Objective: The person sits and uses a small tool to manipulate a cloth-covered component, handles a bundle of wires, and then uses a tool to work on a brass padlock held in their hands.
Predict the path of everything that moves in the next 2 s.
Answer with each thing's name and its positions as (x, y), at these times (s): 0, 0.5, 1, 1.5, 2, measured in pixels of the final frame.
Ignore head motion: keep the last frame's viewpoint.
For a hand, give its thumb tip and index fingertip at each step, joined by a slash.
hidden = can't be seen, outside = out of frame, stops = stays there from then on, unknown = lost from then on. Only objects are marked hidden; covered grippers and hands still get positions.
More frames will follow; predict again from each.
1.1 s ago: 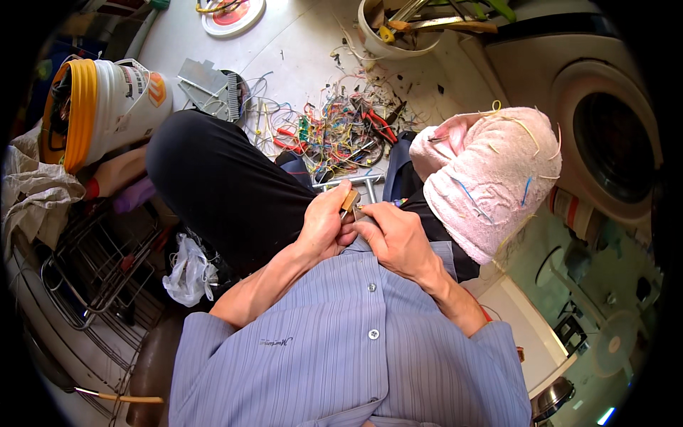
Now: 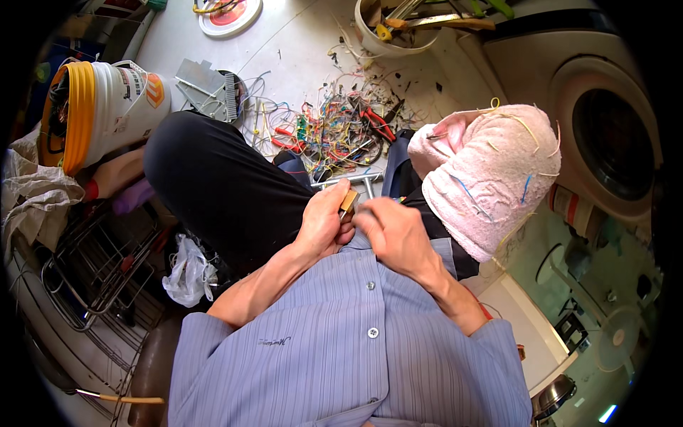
brass padlock: (348, 202) (345, 197) (347, 199) (362, 205) (370, 193)
small thin metal tool: hidden (365, 205) (367, 207) (391, 205) (403, 198)
left hand: (343, 178)/(350, 198) (342, 177)/(354, 198) (343, 178)/(356, 198) (348, 182)/(363, 192) (351, 188)/(366, 185)
right hand: (362, 215)/(368, 205) (365, 218)/(372, 203) (361, 223)/(368, 203) (368, 209)/(372, 199) (379, 198)/(377, 185)

